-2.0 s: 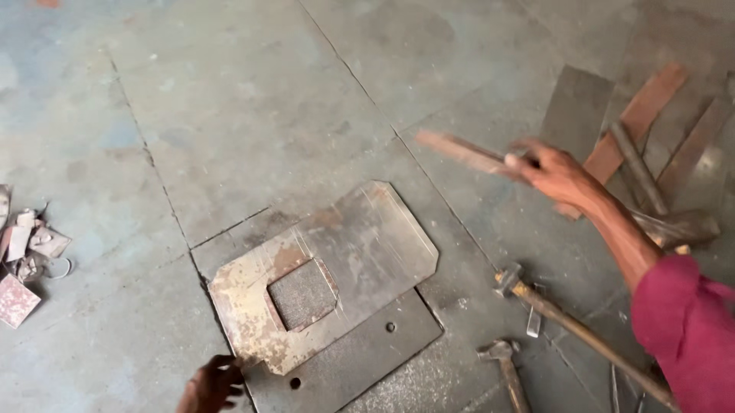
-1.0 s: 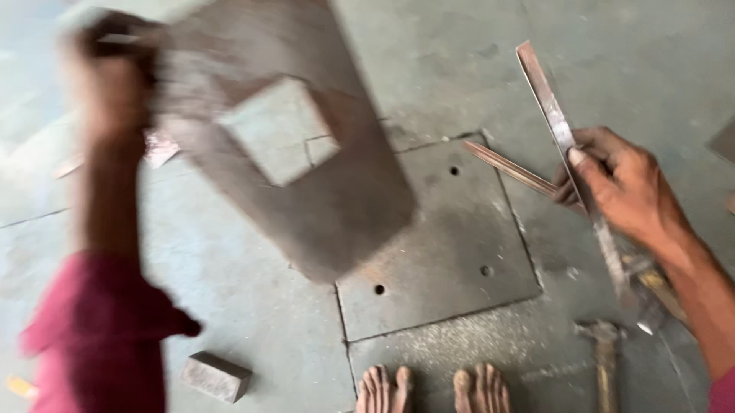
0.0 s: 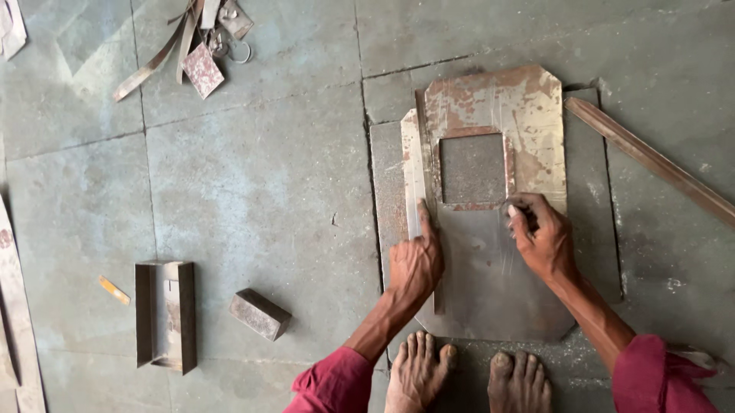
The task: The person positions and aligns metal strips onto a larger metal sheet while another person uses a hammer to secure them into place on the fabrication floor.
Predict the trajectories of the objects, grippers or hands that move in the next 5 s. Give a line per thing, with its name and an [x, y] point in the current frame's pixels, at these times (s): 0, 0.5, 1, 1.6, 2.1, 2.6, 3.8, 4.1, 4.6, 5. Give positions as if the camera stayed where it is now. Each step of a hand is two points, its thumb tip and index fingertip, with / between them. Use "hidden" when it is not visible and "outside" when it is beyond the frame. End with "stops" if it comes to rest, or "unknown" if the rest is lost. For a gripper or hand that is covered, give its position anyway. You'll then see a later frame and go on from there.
metal sheet with square cutout: [491, 206] [492, 200] [499, 181] [508, 179] [484, 218] [487, 214] [478, 216] stops
narrow folded metal strip: [427, 201] [433, 227] [446, 204] [456, 201] [487, 272] [475, 265] [492, 272] [477, 265] [452, 286] [552, 202]
left hand: [431, 238]/[412, 202] [449, 269]/[423, 230] [440, 250]/[429, 207] [440, 150]/[465, 145] [411, 274]/[422, 259] [400, 271]/[425, 249] [365, 256]/[366, 226] [362, 253]/[363, 225] [371, 263]/[359, 201] [456, 256]/[474, 245]
right hand: [514, 211]/[515, 200] [515, 186]/[519, 181] [509, 182]/[516, 178] [512, 224]/[512, 220] [599, 321]/[594, 289] [577, 301]/[575, 286] [631, 293]/[619, 281] [613, 303]/[617, 280] [530, 350]/[527, 318] [542, 296]/[516, 286]

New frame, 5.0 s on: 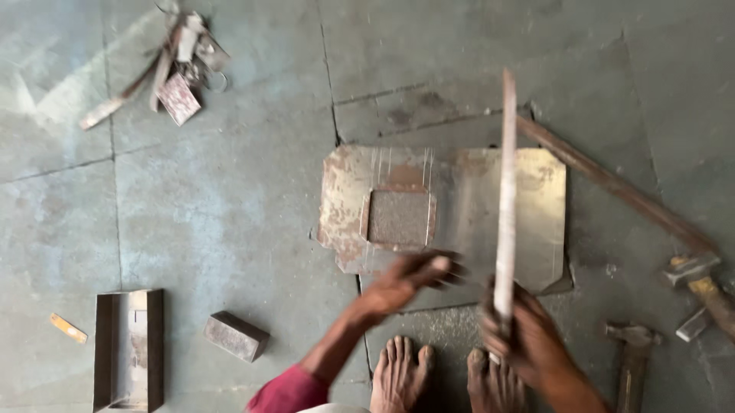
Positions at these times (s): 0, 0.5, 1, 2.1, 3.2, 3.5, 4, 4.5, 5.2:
narrow folded metal strip: [506, 212] [472, 220] [557, 68] [484, 124] [445, 179] [439, 181] [443, 229] [428, 245] [310, 263]
left hand: [430, 264]/[446, 255] [463, 230]/[492, 242] [450, 236]/[472, 241] [454, 269]/[457, 259] [439, 183]/[450, 173] [442, 193]/[450, 185] [433, 216]/[424, 206] [425, 237]/[418, 240] [293, 263]/[298, 252]
right hand: [507, 295]/[484, 289] [480, 280]/[464, 282] [548, 162]/[539, 176] [509, 174]/[507, 183] [443, 269]/[467, 224] [449, 264]/[466, 226] [494, 275]/[484, 280] [493, 281]/[498, 274] [485, 362]/[495, 356]

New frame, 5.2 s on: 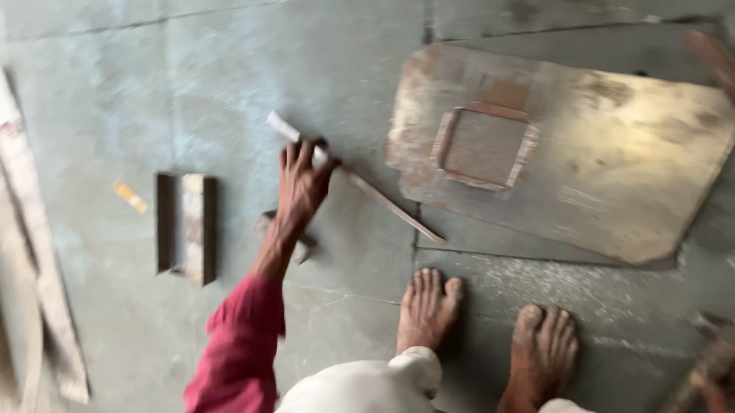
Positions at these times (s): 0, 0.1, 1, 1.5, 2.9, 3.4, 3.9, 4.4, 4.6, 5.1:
narrow folded metal strip: [354, 177] [336, 161] [280, 135] [292, 139] [288, 147] [283, 139] [527, 75] [538, 109] [526, 112] [540, 116]
ball-peen hammer: [706, 373] [663, 350] [305, 159] [305, 130] [411, 220] [471, 264] stops
left hand: [334, 173]/[343, 162] [322, 152]/[307, 126] [314, 157]/[246, 107] [322, 162]/[259, 114] [313, 165]/[254, 123] [283, 128]/[288, 128] [510, 82]/[522, 73] [472, 114]/[482, 88] [469, 112]/[478, 90] [405, 88]/[408, 76]
right hand: [530, 317]/[542, 313] [530, 313]/[540, 314] [339, 167]/[334, 129] [344, 168]/[336, 126] [441, 238]/[428, 208] [518, 244]/[516, 212] [601, 102]/[596, 74] [611, 143]/[609, 129] [610, 148]/[613, 134] [667, 165]/[679, 159]

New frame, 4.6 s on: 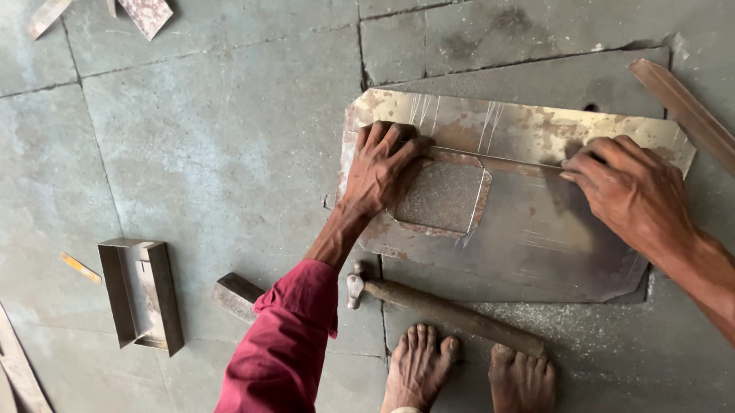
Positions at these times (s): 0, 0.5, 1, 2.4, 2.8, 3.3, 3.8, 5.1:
metal sheet with square cutout: [511, 195] [511, 195] [511, 195] [511, 195] [511, 195] [511, 195] [511, 195] [390, 180]
narrow folded metal strip: [482, 162] [495, 170] [512, 173] [505, 170] [508, 172] [509, 172] [509, 172] [393, 164]
ball-peen hammer: [442, 312] [442, 312] [442, 312] [442, 312] [442, 312] [443, 312] outside hidden
left hand: [423, 162]/[430, 138] [351, 145]/[352, 133] [354, 151]/[356, 141] [361, 151]/[362, 142] [358, 153]/[356, 144] [318, 149]/[319, 136] [313, 190]/[315, 184] [423, 222]/[431, 140]
right hand: [576, 184]/[579, 169] [636, 202]/[648, 193] [656, 195]/[660, 197] [673, 201]/[676, 188] [676, 196]/[681, 191] [470, 336]/[459, 300] [558, 345]/[572, 339] [536, 191]/[566, 197]

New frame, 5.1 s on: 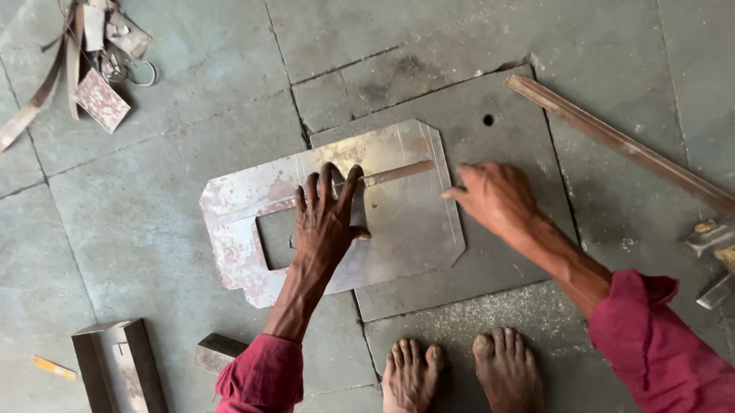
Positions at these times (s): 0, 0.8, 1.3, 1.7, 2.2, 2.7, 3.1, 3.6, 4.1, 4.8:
metal sheet with square cutout: [335, 212] [353, 184] [323, 197] stops
narrow folded metal strip: [327, 193] [365, 161] [309, 178] stops
heavy hammer with yellowish handle: [722, 250] outside outside outside outside outside outside outside outside hidden
small cardboard box of rivets: hidden outside outside outside [633, 251] [700, 234] stops
left hand: [367, 240]/[356, 167] [346, 215]/[345, 145] unknown
right hand: [453, 191]/[477, 191] outside outside outside [591, 285]/[599, 280] [711, 233]/outside [705, 218]/[720, 206] outside outside [470, 335]/[477, 335]

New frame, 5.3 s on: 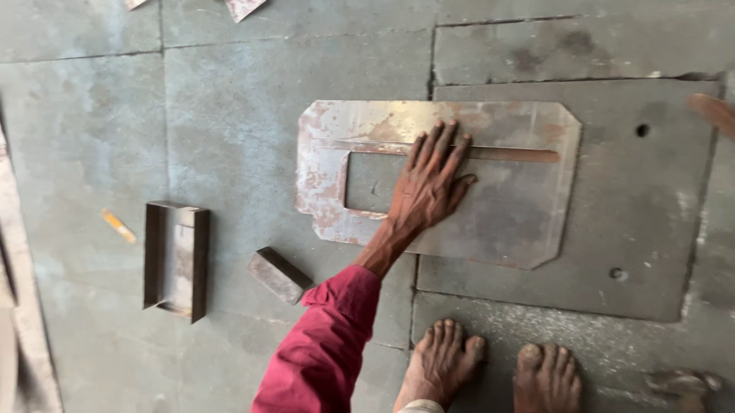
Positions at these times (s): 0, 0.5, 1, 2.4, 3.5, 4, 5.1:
metal sheet with square cutout: [434, 181] [434, 181] [423, 165] [444, 176] stops
narrow folded metal strip: [434, 150] [434, 150] [434, 134] [466, 131] [448, 138] [459, 138] [426, 162]
ball-peen hammer: [686, 392] [686, 392] [686, 392] [686, 392] [686, 392] hidden outside
small metal punch: hidden [662, 182] [583, 210] hidden hidden hidden [601, 204]
left hand: [472, 177]/[465, 133] [471, 181]/[465, 140] [472, 171]/[469, 126] [406, 150]/[408, 112] [384, 145]/[396, 128] [518, 145]/[533, 125] [501, 155]/[509, 157]
right hand: [529, 347]/[537, 353] [636, 181]/[637, 175] [561, 200]/[577, 205] [572, 164]/[580, 136] [564, 164]/[568, 146] [580, 160]/[577, 143] outside

